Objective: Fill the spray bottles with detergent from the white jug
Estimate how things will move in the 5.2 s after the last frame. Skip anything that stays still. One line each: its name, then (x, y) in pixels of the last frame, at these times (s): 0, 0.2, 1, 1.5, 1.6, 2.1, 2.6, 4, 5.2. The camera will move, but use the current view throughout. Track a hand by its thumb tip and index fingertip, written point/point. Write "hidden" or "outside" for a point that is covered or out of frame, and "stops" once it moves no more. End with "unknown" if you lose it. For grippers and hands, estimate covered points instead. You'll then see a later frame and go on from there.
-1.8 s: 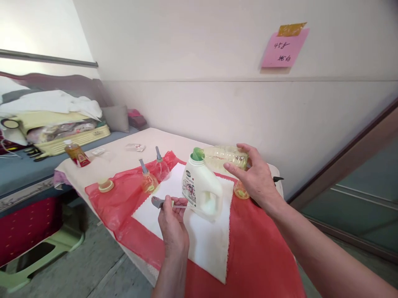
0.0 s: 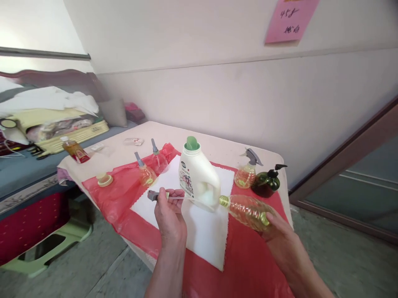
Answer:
ribbed yellow spray bottle: (248, 212) (247, 216) (237, 220) (230, 221) (227, 220) (227, 220) (227, 225) (245, 247) (140, 194)
grey trigger spray head: (154, 195) (157, 196) (198, 199) (195, 197) (192, 197) (191, 197) (193, 197) (208, 189) (92, 186)
left hand: (161, 189)/(170, 192) (163, 189)/(172, 193) (205, 196)/(213, 197) (204, 197)/(210, 202) (201, 195)/(207, 201) (199, 195)/(204, 200) (200, 195)/(205, 200) (208, 197)/(211, 191) (116, 184)/(112, 182)
right hand: (264, 207)/(254, 198) (264, 215)/(258, 203) (252, 230)/(254, 212) (256, 228)/(240, 210) (252, 237)/(241, 208) (255, 236)/(241, 208) (260, 220)/(242, 213) (259, 218)/(234, 227) (253, 215)/(238, 211)

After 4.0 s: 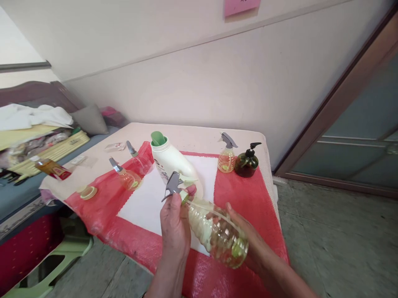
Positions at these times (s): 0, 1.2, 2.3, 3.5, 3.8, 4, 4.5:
ribbed yellow spray bottle: (218, 233) (108, 203) (113, 195) stops
grey trigger spray head: (173, 184) (39, 207) (95, 179) stops
dark green bottle: (246, 164) (246, 164) (246, 164) (238, 192) (216, 212) (212, 216) (210, 215)
black pump head: (254, 147) (254, 147) (254, 147) (228, 177) (187, 192) (178, 190) (169, 193)
left hand: (174, 192)/(181, 185) (72, 198)/(73, 197) (154, 206)/(146, 196) (258, 185)/(243, 174) (202, 202)/(203, 189) (190, 199)/(194, 191) (180, 199)/(184, 193)
right hand: (226, 202)/(208, 214) (224, 200)/(214, 198) (256, 189)/(247, 195) (284, 186)/(261, 184) (238, 197)/(219, 201) (224, 198)/(208, 205) (228, 203)/(209, 199)

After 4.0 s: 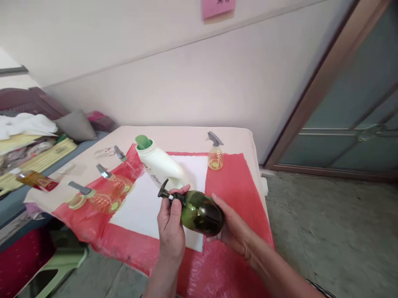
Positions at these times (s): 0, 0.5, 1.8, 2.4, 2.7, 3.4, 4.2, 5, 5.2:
dark green bottle: (202, 214) (200, 212) (196, 211) (197, 210) (201, 211) (198, 211) (199, 211) (195, 158) (178, 138)
black pump head: (165, 191) (156, 194) (153, 193) (150, 195) (156, 196) (155, 195) (145, 197) (120, 195) (118, 194)
left hand: (176, 199)/(180, 191) (166, 200)/(170, 193) (162, 199)/(169, 191) (163, 201)/(168, 191) (169, 203)/(173, 192) (167, 201)/(169, 191) (156, 200)/(161, 193) (124, 193)/(133, 189) (121, 192)/(131, 189)
right hand: (210, 195)/(196, 203) (212, 199)/(196, 197) (211, 222)/(207, 191) (216, 195)/(195, 205) (215, 201)/(199, 197) (215, 216)/(204, 195) (216, 214)/(206, 193) (191, 163)/(197, 144) (162, 144)/(173, 119)

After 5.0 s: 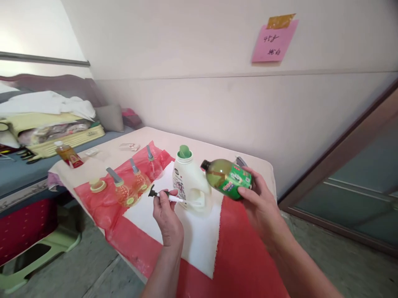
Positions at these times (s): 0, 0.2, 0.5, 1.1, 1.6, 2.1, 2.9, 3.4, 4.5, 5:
dark green bottle: (228, 179) (212, 156) (198, 150) (181, 139) (178, 137) (197, 154) (232, 225) (241, 229) (233, 235) (230, 237)
black pump head: (154, 193) (150, 192) (146, 192) (142, 192) (144, 192) (147, 192) (185, 200) (199, 203) stops
left hand: (161, 193)/(167, 192) (158, 192)/(164, 191) (156, 191)/(163, 191) (154, 191)/(163, 191) (156, 191)/(164, 191) (159, 191)/(167, 192) (188, 204)/(194, 200) (201, 211)/(207, 204) stops
right hand: (239, 186)/(243, 169) (219, 162)/(228, 142) (202, 157)/(210, 130) (184, 138)/(192, 111) (180, 135)/(188, 109) (207, 158)/(221, 134) (252, 231)/(244, 210) (257, 243)/(252, 214) (251, 235)/(231, 217) (247, 226)/(222, 225)

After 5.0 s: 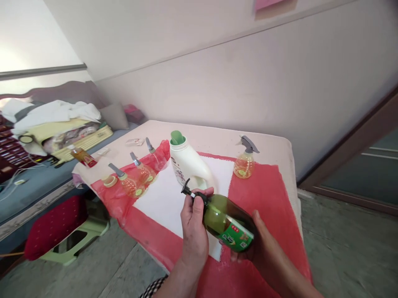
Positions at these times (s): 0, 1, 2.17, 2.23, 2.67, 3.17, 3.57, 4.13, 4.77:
dark green bottle: (229, 223) (224, 218) (220, 219) (212, 214) (152, 197) (148, 198) (141, 200) stops
black pump head: (187, 190) (182, 189) (181, 188) (174, 187) (130, 182) stops
ribbed yellow spray bottle: (244, 165) (244, 165) (244, 165) (244, 165) (244, 165) (244, 165) (244, 165) (243, 167) (227, 230)
grey trigger spray head: (249, 144) (249, 144) (249, 144) (249, 144) (249, 144) (249, 144) (249, 144) (248, 144) (194, 199)
left hand: (196, 196)/(204, 192) (189, 197)/(196, 192) (187, 196)/(192, 193) (181, 195)/(187, 191) (137, 181)/(138, 186) (142, 187)/(115, 186) (213, 205)/(220, 197) (214, 201)/(223, 195) (220, 213)/(219, 203)
right hand: (249, 210)/(224, 210) (241, 225)/(223, 203) (239, 214)/(221, 207) (240, 213)/(223, 206) (242, 212)/(229, 211) (247, 210)/(234, 209) (247, 203)/(245, 199) (236, 163)/(246, 157) (246, 220)/(230, 206)

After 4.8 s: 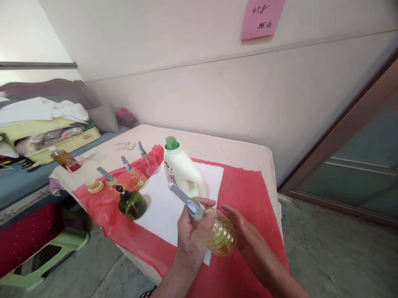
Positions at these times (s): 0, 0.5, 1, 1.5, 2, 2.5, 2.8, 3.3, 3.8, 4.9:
ribbed yellow spray bottle: (217, 233) (222, 229) (213, 222) (215, 216) (212, 225) (221, 212) (227, 205) (200, 147) (172, 131) (198, 157)
grey trigger spray head: (188, 201) (190, 191) (178, 191) (178, 190) (177, 191) (150, 195) (129, 197) (126, 193) (111, 197) (115, 194)
left hand: (211, 213)/(210, 204) (191, 198)/(197, 195) (181, 198)/(187, 194) (183, 196)/(188, 193) (179, 197)/(187, 194) (154, 196)/(164, 191) (132, 196)/(144, 189) (139, 191)/(150, 188) (131, 192)/(143, 190) (136, 191)/(147, 189)
right hand: (235, 220)/(220, 209) (234, 216)/(217, 220) (236, 218)/(219, 211) (238, 219)/(227, 205) (232, 214)/(214, 216) (238, 219)/(232, 202) (245, 209)/(238, 197) (209, 151)/(221, 131) (177, 139)/(177, 112) (214, 157)/(215, 148)

